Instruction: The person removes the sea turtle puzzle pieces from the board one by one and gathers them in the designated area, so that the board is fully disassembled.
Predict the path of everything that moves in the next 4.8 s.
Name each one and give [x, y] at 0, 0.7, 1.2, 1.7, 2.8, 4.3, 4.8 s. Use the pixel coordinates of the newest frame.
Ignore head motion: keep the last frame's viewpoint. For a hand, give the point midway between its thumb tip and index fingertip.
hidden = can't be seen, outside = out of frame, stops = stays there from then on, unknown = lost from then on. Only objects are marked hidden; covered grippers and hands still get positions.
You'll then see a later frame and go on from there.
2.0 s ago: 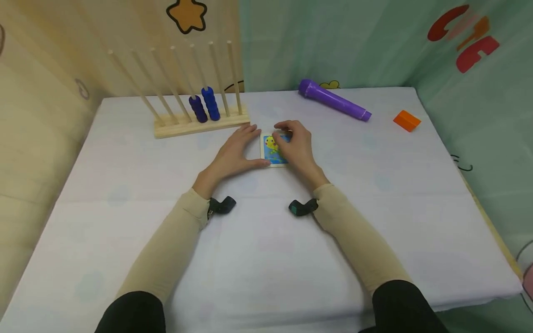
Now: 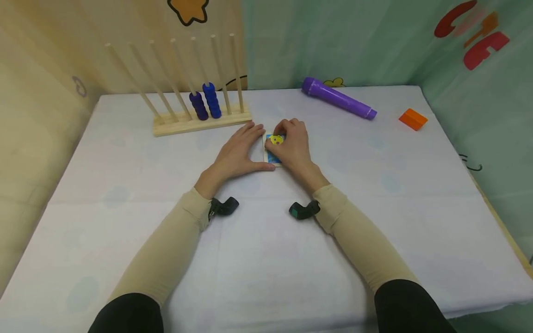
blue corner puzzle piece with yellow turtle head: [274, 140] [273, 139] [273, 139] [274, 139] [274, 138] [275, 135] [299, 131]
right hand: [269, 137] [269, 137] [269, 137] [270, 137] [269, 136] [270, 131] [298, 120]

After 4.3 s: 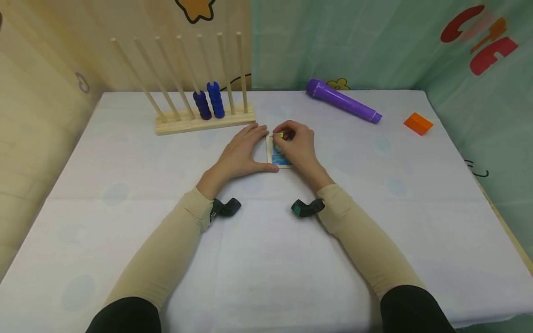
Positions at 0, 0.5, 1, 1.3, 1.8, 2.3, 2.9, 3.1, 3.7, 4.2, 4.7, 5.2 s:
blue corner puzzle piece with yellow turtle head: [280, 136] [304, 132] [321, 132] stops
blue and yellow top-edge puzzle piece: hidden [286, 140] [286, 140] [286, 140] [286, 140] [285, 139] [286, 138] [287, 138] [288, 133] [308, 134] [335, 132] [338, 132]
right hand: [274, 132] [303, 121] [324, 121] [294, 135] [282, 147] [283, 135] [280, 135] [280, 135] [281, 130] [303, 123] [335, 120] [338, 127]

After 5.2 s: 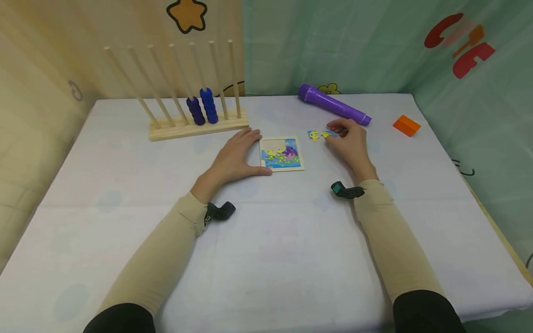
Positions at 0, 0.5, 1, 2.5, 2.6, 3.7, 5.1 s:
blue corner puzzle piece with purple tip: [291, 142] [291, 142] [291, 142] [293, 142] [293, 142] [295, 144] [345, 134]
right hand: [330, 130] [311, 128] [284, 140] [287, 138] [287, 138] [294, 142] [350, 126]

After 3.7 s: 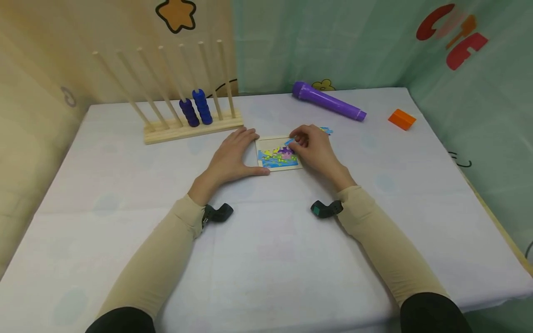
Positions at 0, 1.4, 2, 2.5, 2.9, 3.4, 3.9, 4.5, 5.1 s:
blue corner puzzle piece with purple tip: [290, 142] [340, 130] stops
blue and yellow side-edge puzzle piece: [265, 154] [265, 154] [265, 154] [265, 154] [265, 154] [263, 154] [263, 153] [292, 138] [312, 143]
right hand: [289, 140] [345, 123] [314, 124] [271, 147] [264, 155] [264, 155] [264, 151] [297, 133] [315, 134]

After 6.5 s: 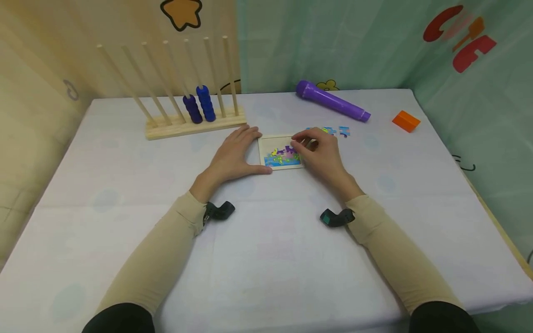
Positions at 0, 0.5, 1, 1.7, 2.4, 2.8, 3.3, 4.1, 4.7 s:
yellow, green and purple center puzzle piece: [279, 154] [279, 154] [279, 153] [281, 152] [329, 143] stops
right hand: [292, 140] [277, 154] [276, 156] [281, 147] [333, 132] [338, 134] [328, 135] [283, 143] [285, 146]

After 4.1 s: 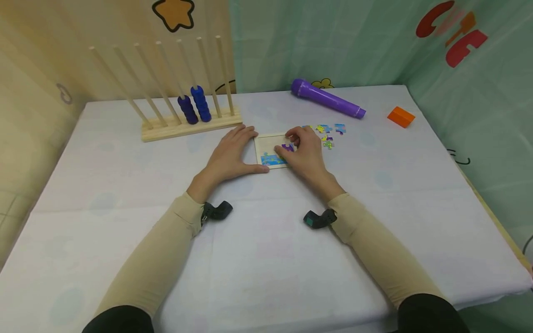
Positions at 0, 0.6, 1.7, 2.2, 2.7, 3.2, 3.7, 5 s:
purple and blue turtle shell puzzle piece: [288, 148] [288, 148] [289, 145] [300, 140] [334, 136] [344, 139] stops
right hand: [279, 142] [281, 145] [282, 144] [299, 137] [338, 128] [345, 131] [348, 132] [267, 150]

